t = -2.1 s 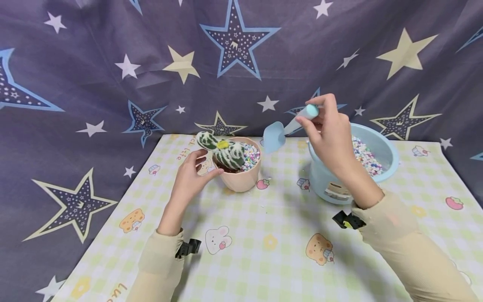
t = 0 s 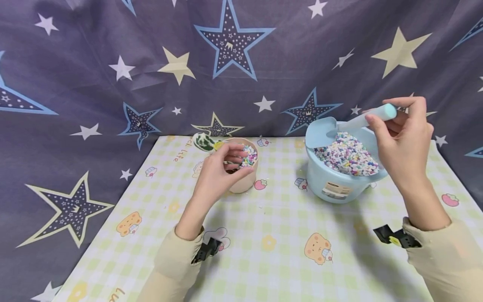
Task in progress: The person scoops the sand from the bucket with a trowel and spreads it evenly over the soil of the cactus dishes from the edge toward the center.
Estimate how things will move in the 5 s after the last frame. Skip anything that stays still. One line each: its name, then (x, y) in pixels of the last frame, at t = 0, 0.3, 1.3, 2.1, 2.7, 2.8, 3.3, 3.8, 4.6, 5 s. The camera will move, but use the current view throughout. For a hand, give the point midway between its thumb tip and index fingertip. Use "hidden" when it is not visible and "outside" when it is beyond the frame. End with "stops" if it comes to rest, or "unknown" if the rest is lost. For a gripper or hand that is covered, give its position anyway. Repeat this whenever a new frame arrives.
light blue plastic trowel: (347, 127) (357, 127) (369, 137) (386, 139) (399, 141) (405, 138) (396, 137) (374, 140) (378, 146) (376, 146)
left hand: (244, 158) (256, 158) (286, 153) (300, 153) (309, 155) stops
right hand: (368, 106) (381, 108) (398, 117) (420, 119) (435, 116) (439, 113) (425, 115) (399, 120) (406, 126) (403, 128)

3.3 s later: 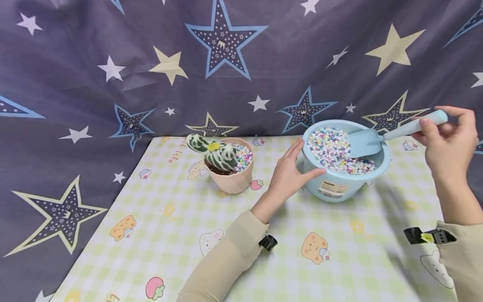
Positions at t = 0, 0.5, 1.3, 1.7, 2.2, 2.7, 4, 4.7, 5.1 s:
light blue plastic trowel: (391, 135) (369, 138) (374, 144) (372, 144) (375, 143) (376, 142) (379, 141) stops
right hand: (420, 112) (394, 117) (401, 124) (398, 126) (406, 126) (407, 129) (412, 129) stops

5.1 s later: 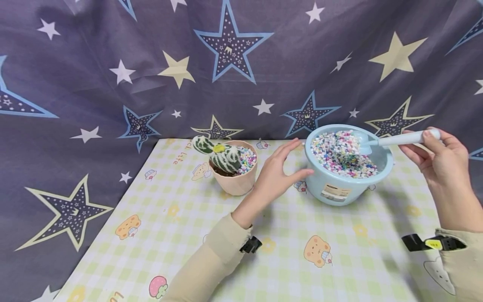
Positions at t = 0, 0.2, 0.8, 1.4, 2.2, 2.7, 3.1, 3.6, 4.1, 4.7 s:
light blue plastic trowel: (382, 142) (380, 141) (371, 139) (360, 139) (349, 139) (341, 138) (330, 140) (308, 142) (290, 146) (282, 148)
left hand: (300, 155) (297, 154) (282, 150) (269, 144) (244, 136) (209, 128) (184, 131) (182, 152) (213, 165) (217, 165)
right hand: (415, 131) (413, 131) (404, 129) (392, 128) (382, 128) (372, 127) (359, 127) (334, 128) (313, 127) (301, 128)

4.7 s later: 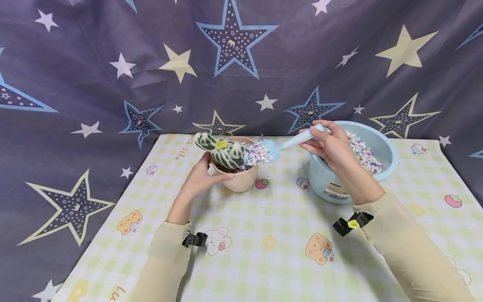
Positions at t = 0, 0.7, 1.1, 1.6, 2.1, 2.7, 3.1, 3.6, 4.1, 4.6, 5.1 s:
light blue plastic trowel: (285, 145) (286, 143) (283, 142) (282, 142) (281, 142) (280, 142) (280, 142) (278, 142) stops
right hand: (305, 125) (305, 122) (301, 119) (297, 118) (294, 118) (292, 118) (291, 118) (287, 118) (286, 119) stops

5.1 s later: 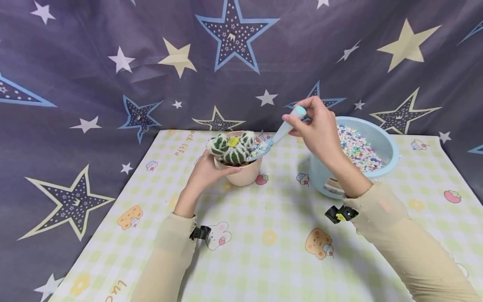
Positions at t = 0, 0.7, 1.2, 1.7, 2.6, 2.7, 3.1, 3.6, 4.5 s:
right hand: (283, 113) (282, 113) (279, 114) (279, 115) (274, 114) (274, 114) (273, 112) (269, 111) (265, 111)

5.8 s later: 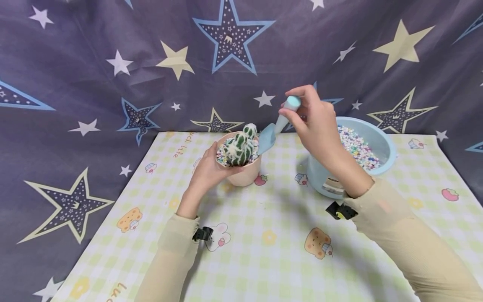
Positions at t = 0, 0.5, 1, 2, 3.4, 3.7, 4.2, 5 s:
light blue plastic trowel: (277, 128) (288, 125) (297, 125) (324, 119) (371, 119) (380, 120) (387, 125) (391, 131)
left hand: (223, 153) (214, 146) (223, 139) (249, 131) (285, 139) (289, 139) (297, 141) (302, 145)
right hand: (277, 104) (294, 101) (307, 101) (342, 93) (400, 95) (411, 97) (422, 101) (427, 110)

